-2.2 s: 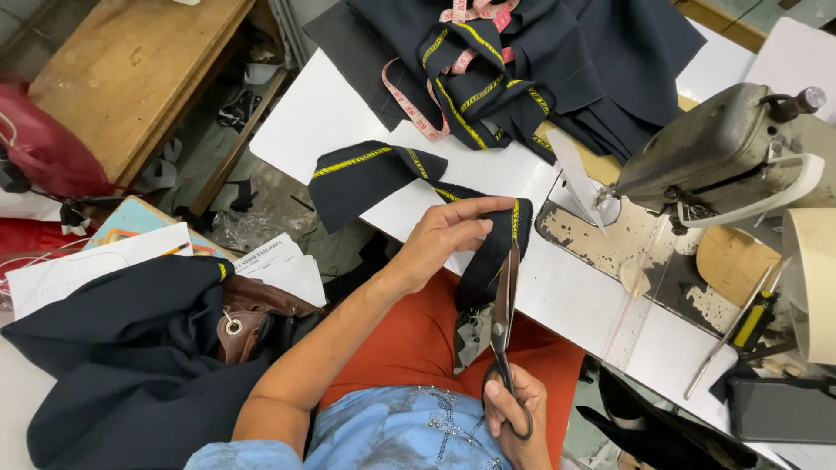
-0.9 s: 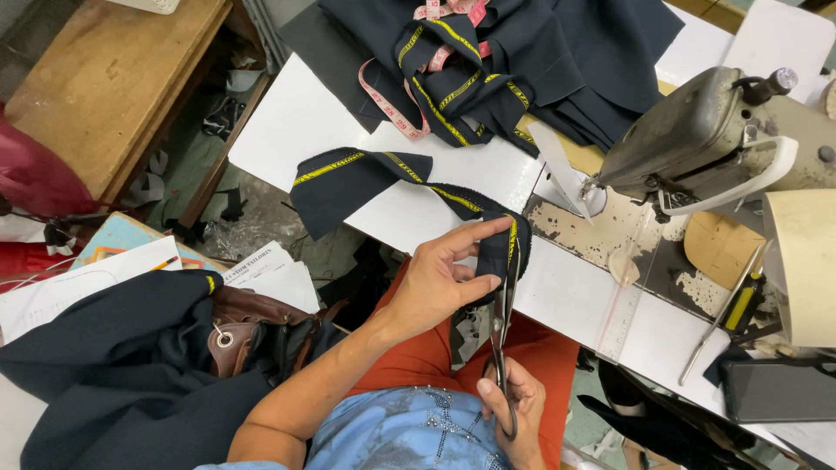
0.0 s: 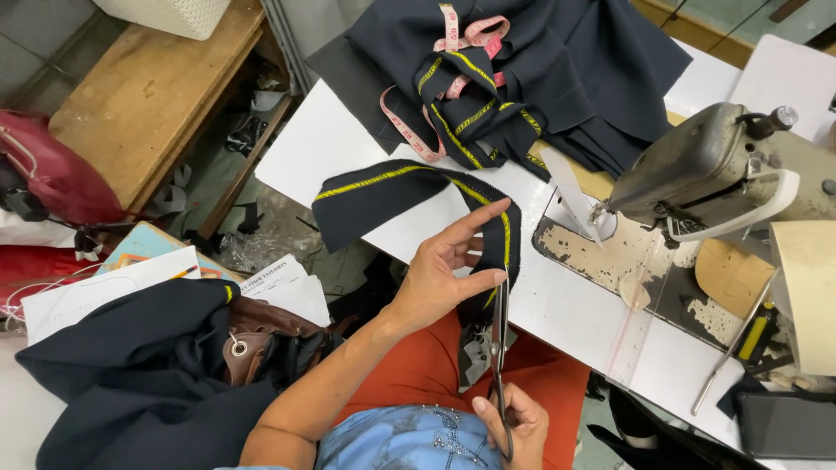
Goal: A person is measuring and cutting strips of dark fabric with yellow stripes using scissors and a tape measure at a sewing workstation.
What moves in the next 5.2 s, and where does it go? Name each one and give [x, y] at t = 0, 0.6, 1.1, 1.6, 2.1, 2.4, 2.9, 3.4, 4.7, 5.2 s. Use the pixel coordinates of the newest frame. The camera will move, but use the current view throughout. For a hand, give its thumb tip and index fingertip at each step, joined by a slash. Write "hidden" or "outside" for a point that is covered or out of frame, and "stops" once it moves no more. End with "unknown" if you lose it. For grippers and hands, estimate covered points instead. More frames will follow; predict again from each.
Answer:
black-handled scissors: [498, 359] [499, 359] [514, 347] [644, 211] [612, 243] [547, 324] [538, 342] [533, 343] [679, 315] [679, 315]
long dark fabric strip: [494, 222] [496, 226] [507, 251] [512, 221] [518, 184] [467, 270] [452, 285] [453, 291] [528, 344] [484, 298]
left hand: [509, 275]/[506, 203] [497, 280]/[513, 237] [499, 270]/[538, 226] unknown
right hand: [475, 396]/[494, 423] [477, 397]/[494, 421] [498, 392]/[509, 410] [608, 257]/[625, 290] [585, 301]/[614, 337] [546, 382]/[571, 397] [543, 401]/[563, 409] [528, 398]/[565, 416] [624, 365]/[625, 352] unknown

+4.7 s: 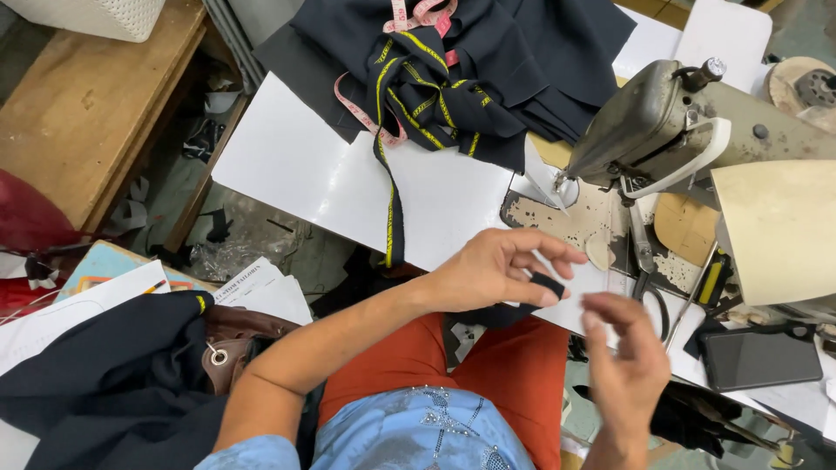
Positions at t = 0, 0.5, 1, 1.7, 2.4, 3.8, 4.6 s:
long dark fabric strip: [503, 311] [459, 273] [434, 252] [408, 242] [413, 234] [409, 254] [411, 264]
pink tape measure: [366, 115] [366, 115] [366, 115] [366, 115] [445, 3] [434, 185] [432, 203]
tangle of yellow-striped fabric strips: [431, 102] [431, 102] [431, 102] [431, 102] [420, 84] [437, 156] [437, 156]
left hand: [552, 299]/[575, 259] [485, 250]/[485, 212] [442, 216]/[450, 190] [421, 208]/[427, 188] [420, 205]/[428, 187] [418, 209]/[421, 194] [429, 229]/[438, 200]

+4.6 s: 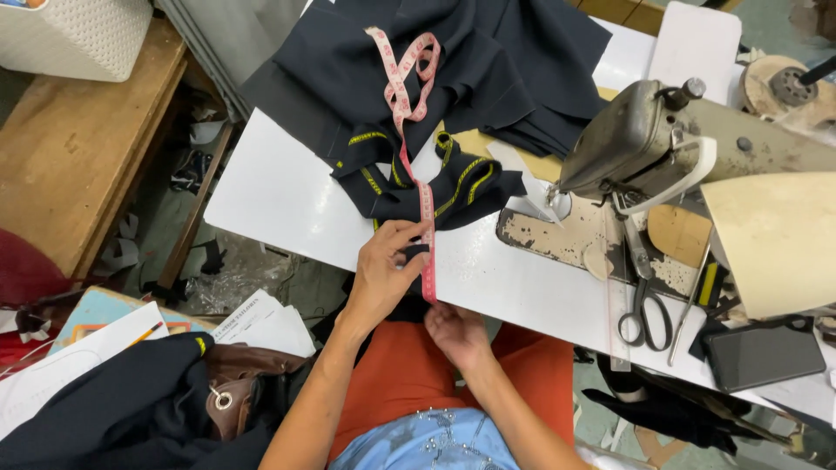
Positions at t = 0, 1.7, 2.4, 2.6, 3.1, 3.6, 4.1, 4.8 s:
long dark fabric strip: [413, 294] [460, 288] [515, 333] [537, 326] [492, 316] [503, 306] [499, 311] [493, 312]
pink tape measure: [427, 222] [457, 228] stops
left hand: [428, 257]/[434, 228] [481, 286]/[487, 255] [527, 343]/[541, 307] [527, 345]/[532, 305] [500, 308]/[501, 307] [509, 306]/[510, 291] [507, 311]/[506, 285] [511, 323]/[507, 290]
right hand: [454, 301]/[449, 302] [643, 388]/[624, 395] [519, 351]/[517, 369] [530, 344]/[529, 358] [578, 339]/[542, 333] [546, 329]/[560, 309] [523, 322]/[538, 303] [531, 325]/[518, 341]

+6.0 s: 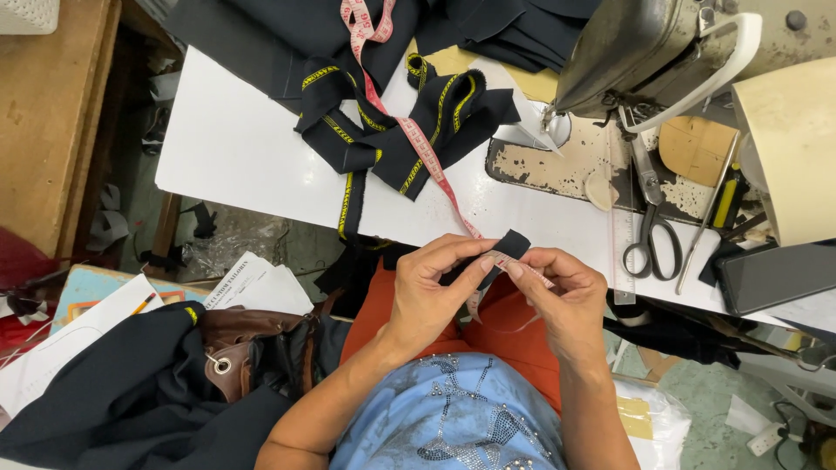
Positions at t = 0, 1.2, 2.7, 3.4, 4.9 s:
long dark fabric strip: [496, 257] [500, 255] [498, 256] [496, 254] [492, 219]
left hand: [492, 261]/[495, 243] [493, 258]/[494, 237] [490, 257]/[491, 239] [490, 259]/[491, 238] [487, 212]/[492, 190]
right hand: [512, 268]/[517, 263] [511, 266]/[517, 260] [507, 271]/[514, 262] [507, 269]/[513, 265] [502, 219]/[506, 221]

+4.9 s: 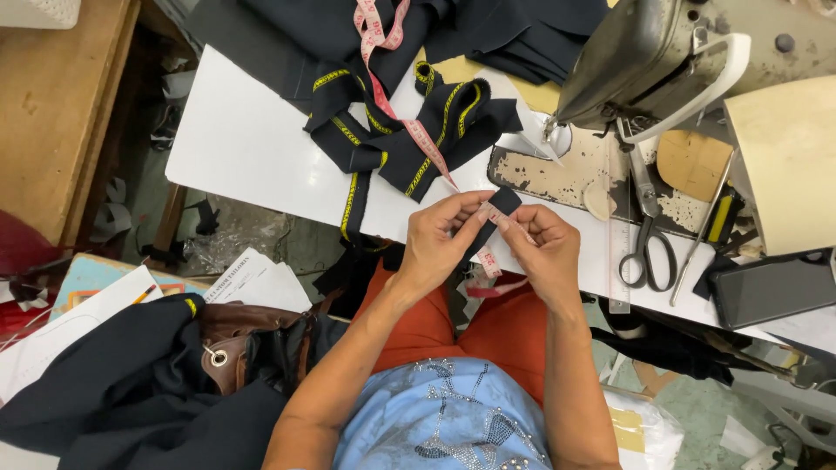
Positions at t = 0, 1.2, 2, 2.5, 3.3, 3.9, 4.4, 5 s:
long dark fabric strip: [491, 219] [474, 222] [504, 231] [496, 247] [483, 196] [504, 186] [502, 188] [502, 167]
pink tape measure: [434, 157] [433, 163] [404, 206] stops
clear plastic ruler: [619, 232] [619, 232] [619, 232] [619, 232] [619, 232] [619, 232] [619, 232] [582, 255]
left hand: [487, 213]/[492, 192] [488, 239]/[486, 197] [534, 256]/[537, 217] [493, 155]/[488, 131] outside [544, 206]/[550, 154] [548, 234]/[566, 169] [557, 244]/[580, 211]
right hand: [501, 221]/[505, 224] [501, 228]/[505, 229] [582, 377]/[591, 313] [554, 344]/[540, 332] [579, 359]/[572, 350] [584, 259]/[586, 244] [597, 297]/[616, 281] [579, 343]/[587, 336]

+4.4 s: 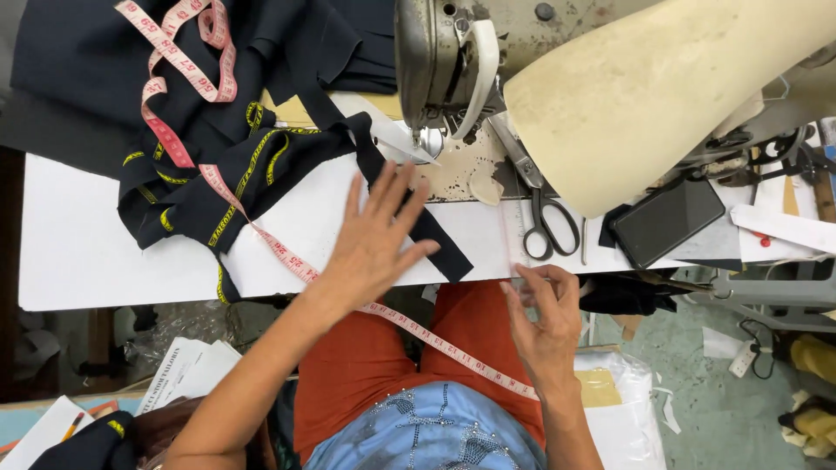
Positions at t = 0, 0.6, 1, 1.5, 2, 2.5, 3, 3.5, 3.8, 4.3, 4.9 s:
long dark fabric strip: [398, 202] [391, 183] [383, 186] stops
clear plastic ruler: [513, 228] [486, 246] [482, 271] [349, 256] [283, 212] [317, 322] stops
left hand: [436, 243]/[427, 178] [447, 251]/[451, 215] [489, 301]/[466, 247] [394, 234]/[414, 215] [356, 186]/[363, 187] [386, 289]/[386, 267] [386, 284]/[391, 268] [389, 279]/[394, 267] stops
right hand: [505, 286]/[515, 267] [499, 339]/[504, 330] [468, 387]/[472, 391] [514, 256]/[520, 241] [479, 200]/[484, 178] [474, 196]/[476, 171] [475, 193]/[472, 179] stops

